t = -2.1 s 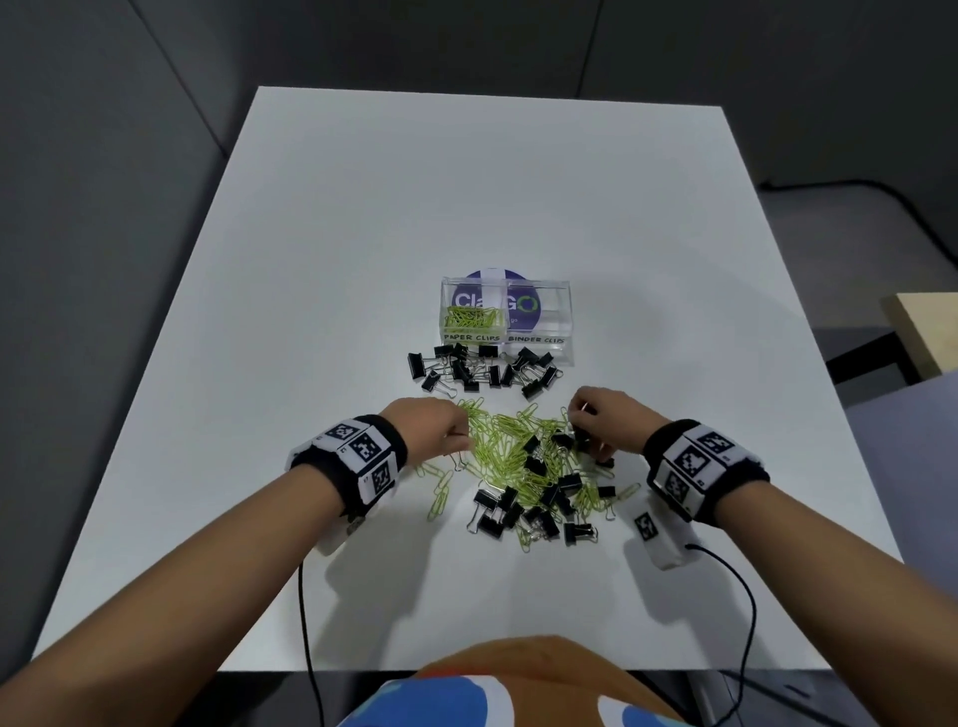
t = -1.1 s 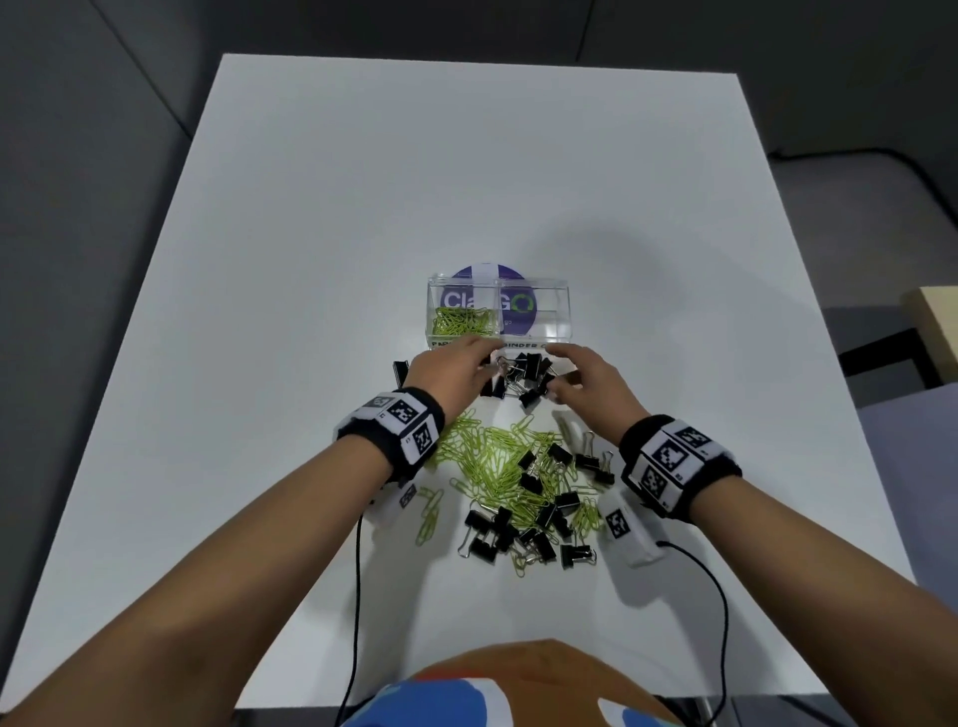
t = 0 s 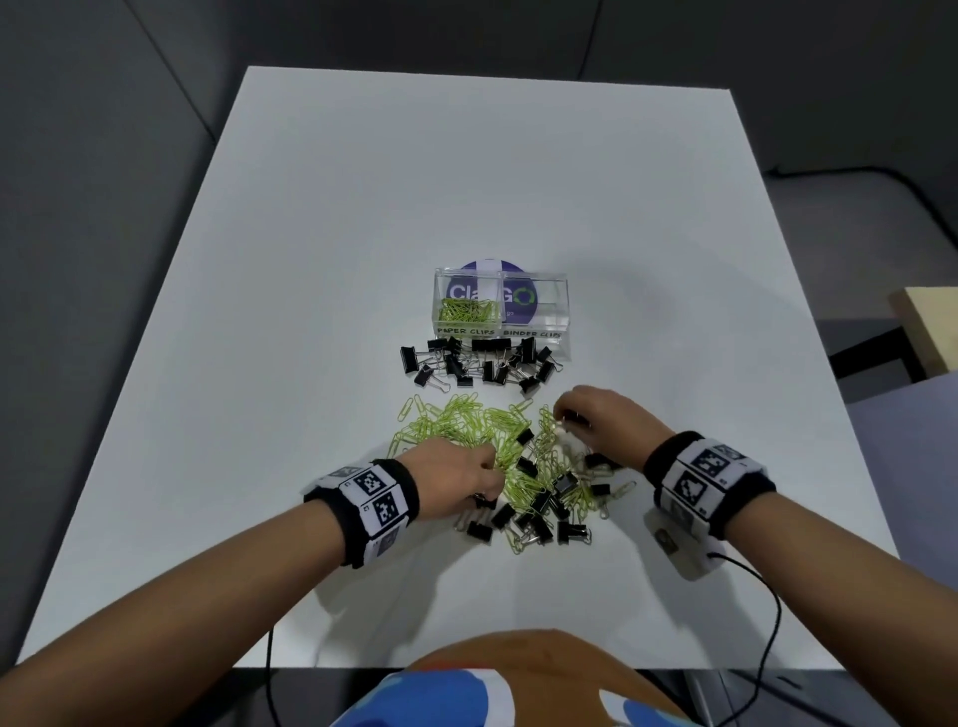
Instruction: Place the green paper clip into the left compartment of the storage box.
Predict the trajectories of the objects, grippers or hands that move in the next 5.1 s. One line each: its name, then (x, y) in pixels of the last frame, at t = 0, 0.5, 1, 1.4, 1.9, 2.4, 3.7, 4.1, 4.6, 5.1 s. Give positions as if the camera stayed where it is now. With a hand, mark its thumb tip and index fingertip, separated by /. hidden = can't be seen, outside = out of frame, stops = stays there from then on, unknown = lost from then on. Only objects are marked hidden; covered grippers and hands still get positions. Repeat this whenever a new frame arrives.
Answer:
black binder clip: (575, 418) (583, 368) stops
black binder clip: (482, 501) (490, 496) (480, 485) (474, 487) (474, 484) (482, 481) hidden hidden hidden hidden
black binder clip: hidden hidden (559, 460) (557, 453) (562, 448) (568, 378) hidden hidden hidden hidden
black binder clip: (524, 436) (524, 436) (524, 436) (524, 436) (524, 436) (524, 436) (510, 445) (516, 438) (527, 390) (557, 387)
left hand: (478, 494)/(494, 483) (484, 492)/(504, 474) (472, 479)/(480, 462) (463, 484)/(487, 464) (465, 477)/(466, 460) (473, 482)/(470, 460) (460, 444)/(456, 434) (445, 428)/(473, 396) (449, 449)/(485, 422) (483, 449)/(493, 439)
right hand: (561, 417)/(554, 415) (572, 410)/(576, 401) (570, 458)/(560, 449) (534, 454)/(558, 444) (547, 458)/(560, 458) (560, 379)/(553, 371) (504, 450)/(512, 430) (522, 432)/(516, 427) (522, 387)/(520, 389) (534, 436)/(530, 436)

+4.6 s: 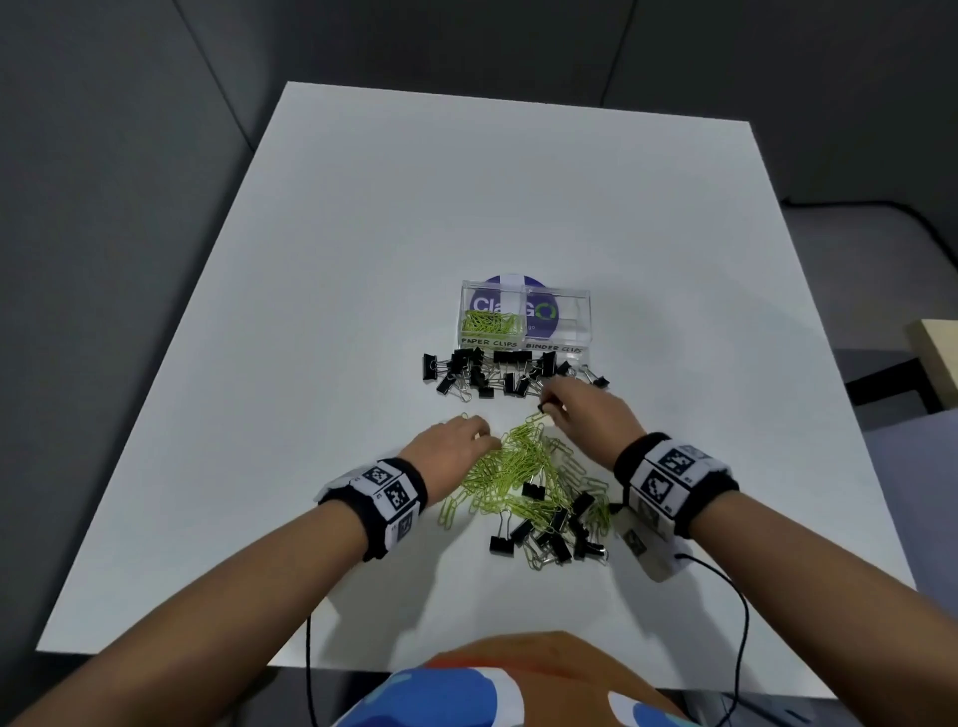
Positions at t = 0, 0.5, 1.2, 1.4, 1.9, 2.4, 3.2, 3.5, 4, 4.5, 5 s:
black binder clip: (548, 402) (577, 401) (577, 401) (577, 401) hidden hidden hidden hidden hidden hidden hidden
black binder clip: (533, 492) (533, 492) (545, 492) (549, 495) (489, 411) stops
black binder clip: hidden hidden (577, 507) (575, 510) (579, 431) (554, 449) hidden hidden hidden hidden hidden
black binder clip: hidden hidden hidden hidden (641, 499) (641, 499) (641, 499) (631, 499) (617, 411) (597, 382) hidden
left hand: (468, 456)/(504, 431) (503, 458)/(512, 449) (541, 495)/(551, 473) (549, 503)/(557, 473) (500, 416)/(496, 396) (553, 459)/(548, 432) (501, 443)/(497, 441) (511, 465)/(509, 444) (528, 542)/(558, 523) (526, 541)/(534, 516) (529, 543)/(533, 513)
right hand: (543, 398)/(541, 401) (554, 447)/(549, 447) (574, 508)/(577, 489) (574, 511)/(571, 490) (574, 435)/(581, 421) (548, 459)/(555, 443) (621, 456)/(629, 449) (623, 499)/(634, 496) (617, 412)/(612, 416) (602, 385)/(591, 375) (595, 518)/(591, 507)

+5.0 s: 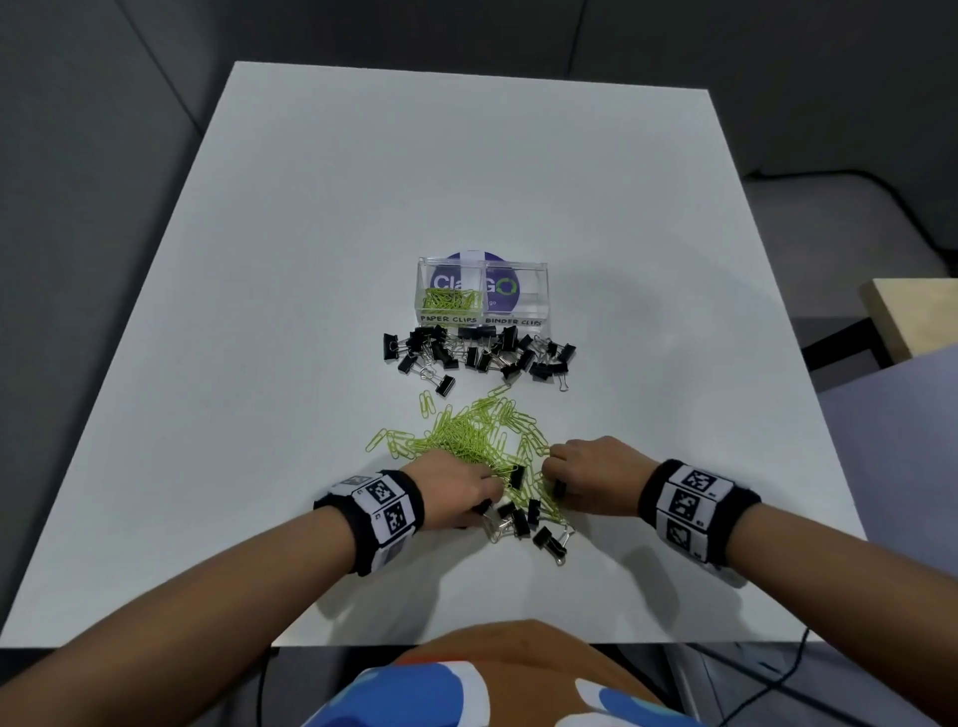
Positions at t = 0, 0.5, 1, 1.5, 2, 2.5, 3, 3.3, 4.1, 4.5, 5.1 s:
black binder clip: (484, 505) (453, 429) hidden hidden hidden hidden hidden hidden hidden hidden hidden
black binder clip: (558, 489) (539, 428) (515, 343) hidden hidden hidden hidden hidden hidden hidden hidden
black binder clip: (460, 522) (460, 522) (460, 522) (466, 520) (450, 516) (435, 356) hidden hidden hidden hidden hidden
black binder clip: (516, 477) (516, 477) (516, 477) (515, 474) (531, 477) (511, 339) hidden hidden hidden hidden hidden
black binder clip: hidden (521, 532) (521, 532) (521, 532) (521, 532) (521, 532) (521, 532) (521, 532) (513, 511) (515, 508) (466, 355)
left hand: (491, 513)/(496, 485) (470, 432)/(471, 409) (469, 373)/(473, 353) (467, 518)/(473, 498) (455, 513)/(467, 495) (431, 358)/(435, 345) (505, 478)/(507, 465) (516, 519)/(515, 486) (500, 473)/(498, 466) (503, 484)/(497, 466) (461, 354)/(455, 351)
right hand: (557, 485)/(553, 475) (538, 435)/(535, 436) (528, 370)/(517, 362) (513, 494)/(517, 467) (507, 475)/(513, 463) (504, 345)/(521, 333) (518, 439)/(518, 434) (538, 526)/(540, 494) (536, 480)/(537, 477) (531, 477)/(534, 473) (523, 358)/(519, 338)

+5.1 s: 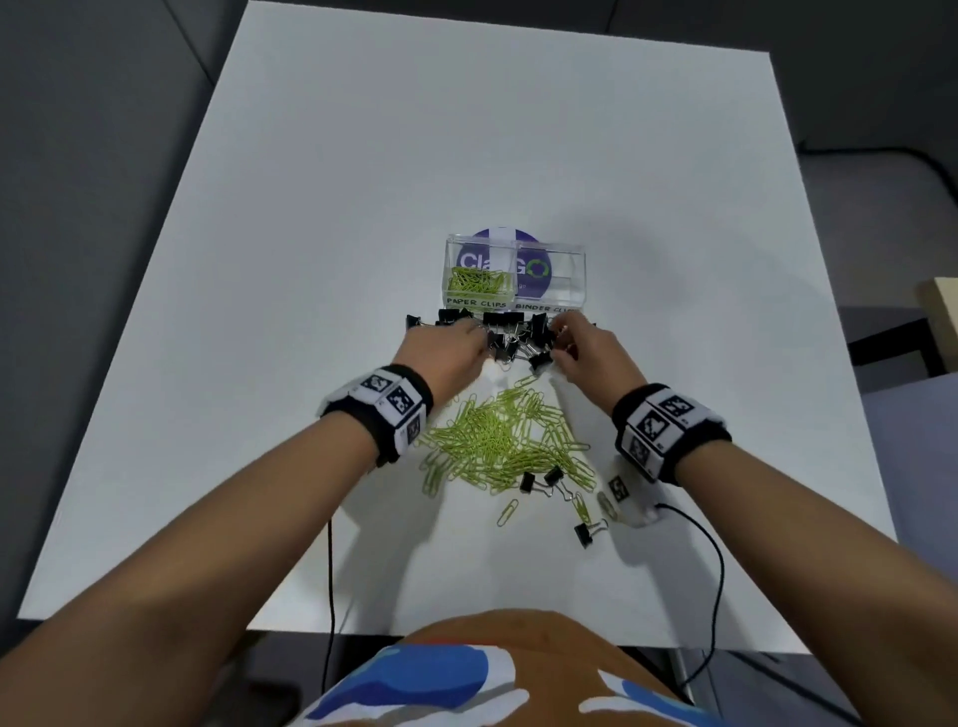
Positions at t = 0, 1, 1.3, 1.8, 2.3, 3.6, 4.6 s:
black binder clip: (584, 534) (567, 521) (576, 405) hidden hidden hidden hidden
bunch of green paper clips: (497, 441) (497, 441) (497, 441) (497, 441) (497, 441) (497, 441) (494, 479)
left hand: (490, 343)/(482, 338) (530, 479)/(530, 462) (520, 434)/(508, 422) (488, 333)/(479, 327) (464, 395)/(462, 396) (429, 402)/(419, 391) (456, 437)/(477, 401)
right hand: (555, 350)/(551, 327) (567, 526)/(573, 514) (555, 409)/(561, 391) (545, 381)/(545, 364) (559, 491)/(561, 477) (628, 499)/(633, 493) (538, 451)/(521, 399)

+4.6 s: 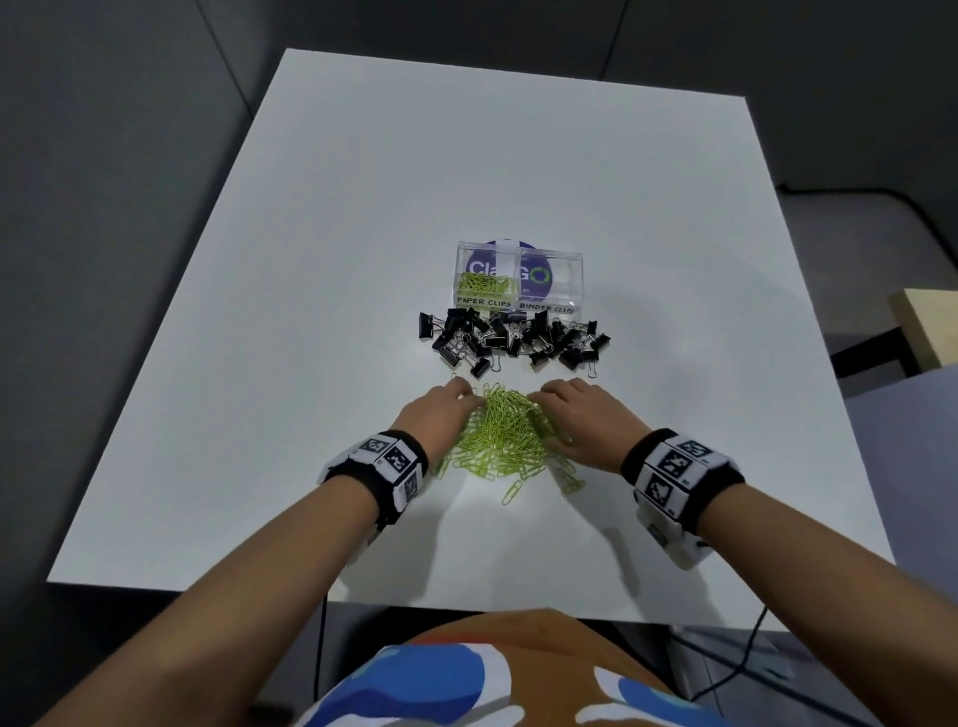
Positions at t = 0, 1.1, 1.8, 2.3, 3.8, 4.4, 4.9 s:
bunch of green paper clips: (501, 435) (514, 427) (512, 413) (511, 410) (495, 433) (492, 435) (503, 432)
left hand: (464, 422)/(484, 390) (504, 437)/(485, 395) (480, 410)/(484, 399) (490, 386)/(482, 392) (521, 370)/(526, 358) (474, 431)/(477, 397) (447, 489)/(459, 437)
right hand: (540, 434)/(525, 387) (524, 461)/(521, 386) (544, 409)/(534, 409) (543, 391)/(536, 391) (569, 425)/(569, 406) (504, 419)/(492, 383) (552, 444)/(535, 413)

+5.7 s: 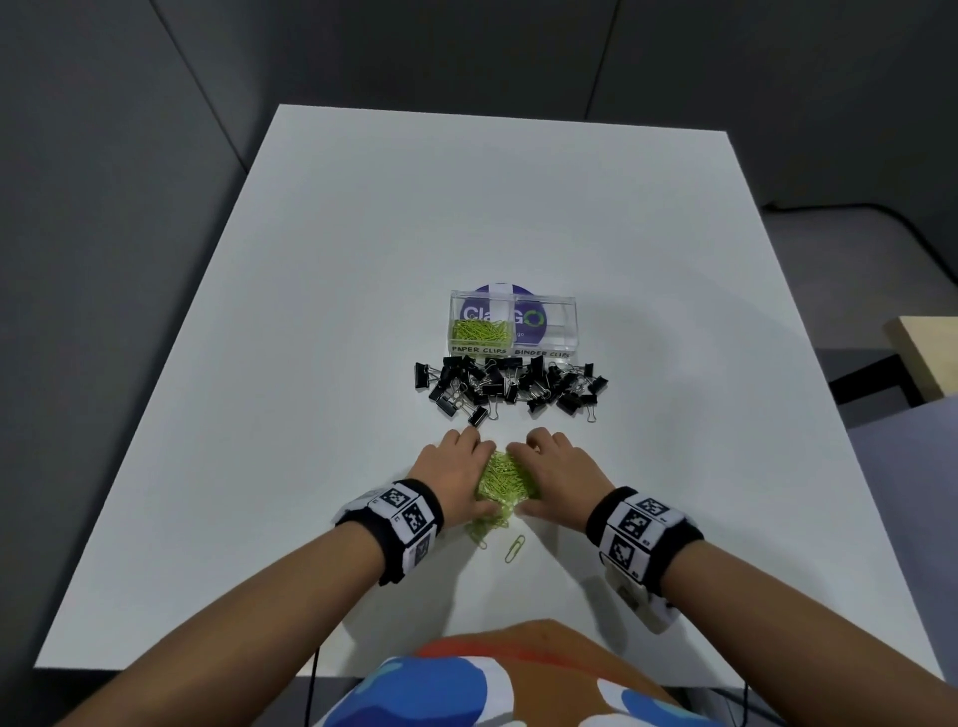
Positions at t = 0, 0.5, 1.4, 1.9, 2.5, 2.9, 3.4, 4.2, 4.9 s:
bunch of green paper clips: (504, 480) (508, 466) (513, 469) (493, 490) (493, 490) (493, 490) (493, 490) (507, 484) (543, 470)
small bunch of green paper clips: hidden hidden hidden (479, 417) (458, 294) (485, 330) stops
left hand: (504, 499)/(494, 438) (490, 459)/(490, 437) (488, 446)/(497, 433) (470, 421)/(472, 414) (452, 284)/(444, 291) (485, 305)/(483, 305) (497, 388)/(494, 389) (473, 536)/(473, 481) (533, 484)/(530, 425)
right hand: (515, 505)/(512, 448) (527, 466)/(523, 454) (530, 452)/(528, 451) (540, 421)/(538, 427) (484, 304)/(481, 304) (515, 344)/(511, 349) (534, 446)/(509, 421) (535, 555)/(524, 518) (552, 449)/(553, 413)

